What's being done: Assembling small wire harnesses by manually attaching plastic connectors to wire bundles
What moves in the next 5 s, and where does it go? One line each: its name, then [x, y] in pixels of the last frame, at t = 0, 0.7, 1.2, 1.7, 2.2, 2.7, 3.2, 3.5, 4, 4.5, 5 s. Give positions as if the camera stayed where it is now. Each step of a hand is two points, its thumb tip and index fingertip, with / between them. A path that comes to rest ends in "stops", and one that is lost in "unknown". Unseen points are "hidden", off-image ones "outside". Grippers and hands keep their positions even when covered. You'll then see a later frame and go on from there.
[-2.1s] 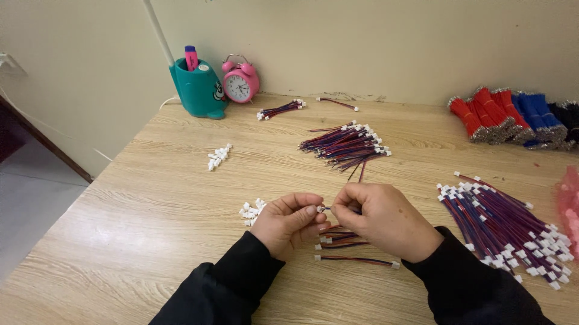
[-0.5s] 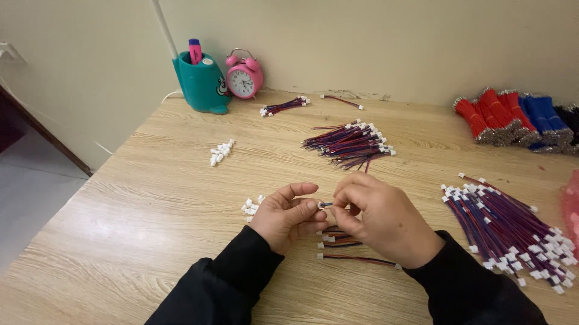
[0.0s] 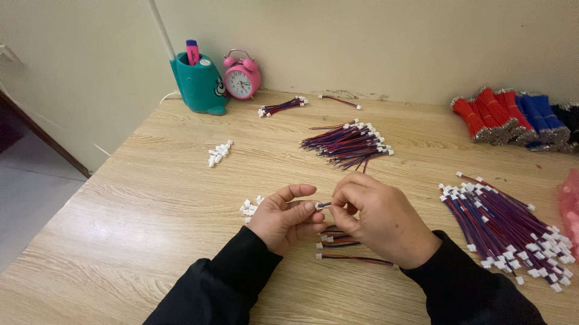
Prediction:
red, blue and black wire harness: [328, 205] [326, 205] [353, 221] [360, 225] hidden hidden hidden hidden hidden hidden hidden
small bunch of double-ended wire harnesses: [344, 243] [344, 243] [344, 243] [362, 237] [352, 249] [345, 248] stops
red, blue and black wire harness: hidden hidden hidden hidden [389, 164] [335, 205] [342, 210] [341, 201] [332, 210] [334, 200] [329, 202]
left hand: [312, 206]/[312, 193] [314, 205]/[312, 191] [323, 218]/[331, 211] [351, 266]/[355, 232] [337, 233]/[338, 216] [341, 213]/[337, 190] [337, 214]/[339, 215] [319, 205]/[320, 211] [323, 211]/[323, 218] [313, 197]/[315, 201] [316, 201]/[316, 207]
right hand: [333, 207]/[340, 214] [327, 202]/[334, 213] [386, 159]/[383, 156] [391, 162]/[388, 158] [407, 172]/[403, 154] [351, 209]/[344, 187] [346, 216]/[342, 194] [367, 197]/[364, 179] [332, 213]/[336, 198] [341, 200]/[343, 208] [334, 202]/[339, 211]

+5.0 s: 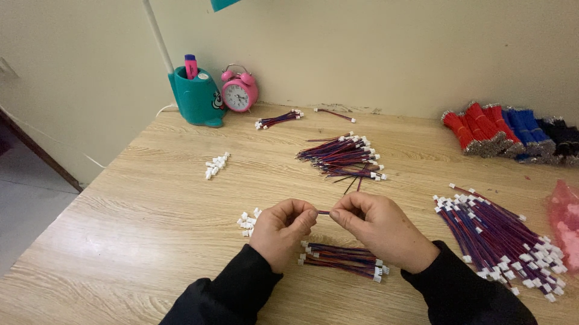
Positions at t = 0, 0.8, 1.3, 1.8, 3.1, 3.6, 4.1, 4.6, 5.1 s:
small white plastic connector: hidden hidden hidden hidden [311, 214] [316, 217] [318, 219] stops
left hand: [314, 212]/[313, 218] [316, 214]/[318, 214] [318, 217]/[320, 220] [275, 218]/[269, 214] [307, 214]/[305, 202] [310, 220]/[306, 202] [311, 221]/[308, 203] [315, 226]/[309, 207] [316, 221]/[311, 208]
right hand: [332, 214]/[337, 222] [334, 219]/[328, 215] [336, 219]/[336, 226] [335, 223]/[336, 231] stops

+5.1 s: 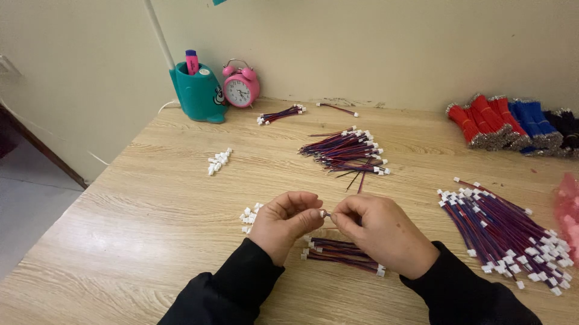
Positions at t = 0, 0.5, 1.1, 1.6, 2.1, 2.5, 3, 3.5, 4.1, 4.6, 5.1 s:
red, blue and black wire harness: [329, 215] [329, 217] [326, 214] [329, 213] [329, 214] [326, 215] [347, 224] [352, 242] stops
red, blue and black wire harness: hidden hidden hidden hidden hidden hidden hidden [360, 169] [366, 163] [355, 164] [331, 203]
left hand: [318, 215]/[314, 202] [318, 215]/[317, 208] [311, 208]/[311, 199] [312, 210]/[314, 201] [313, 211]/[314, 202] [314, 212]/[314, 203] [317, 217]/[320, 209] [322, 223]/[328, 221] [309, 207]/[310, 191] [307, 204]/[309, 187] [326, 210]/[328, 200]
right hand: [334, 216]/[338, 225] [333, 219]/[338, 226] [326, 219]/[328, 223] [338, 215]/[344, 221] [336, 219]/[342, 222] [332, 217]/[339, 221] [382, 178]/[379, 177] [373, 170]/[374, 165] [389, 161]/[387, 158] [384, 162]/[382, 155] [340, 205]/[334, 198]

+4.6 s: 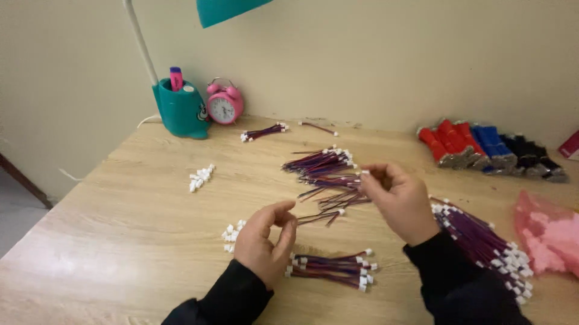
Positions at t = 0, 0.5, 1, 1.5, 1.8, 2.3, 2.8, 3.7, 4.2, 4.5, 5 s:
red, blue and black wire harness: [337, 181] [314, 220] [320, 207] [310, 232] [310, 223] [309, 224] [311, 228] [319, 212] [320, 238] [317, 238] [316, 235]
left hand: [290, 222]/[292, 204] [309, 226]/[311, 217] [287, 218]/[291, 219] [302, 233]/[304, 232] [296, 222]/[299, 218] [300, 224]/[300, 226] [303, 228]/[304, 233] [251, 249]/[254, 233] [251, 244]/[251, 241] [257, 230]/[254, 232] [296, 225]/[301, 221]
right hand: [363, 180]/[361, 173] [323, 221]/[317, 215] [352, 199]/[353, 192] [312, 233]/[310, 234] [322, 224]/[318, 230] [319, 225]/[316, 232] [316, 228]/[318, 233] [322, 213]/[325, 215] [324, 239]/[326, 239] [321, 238]/[323, 244] [321, 235]/[325, 242]

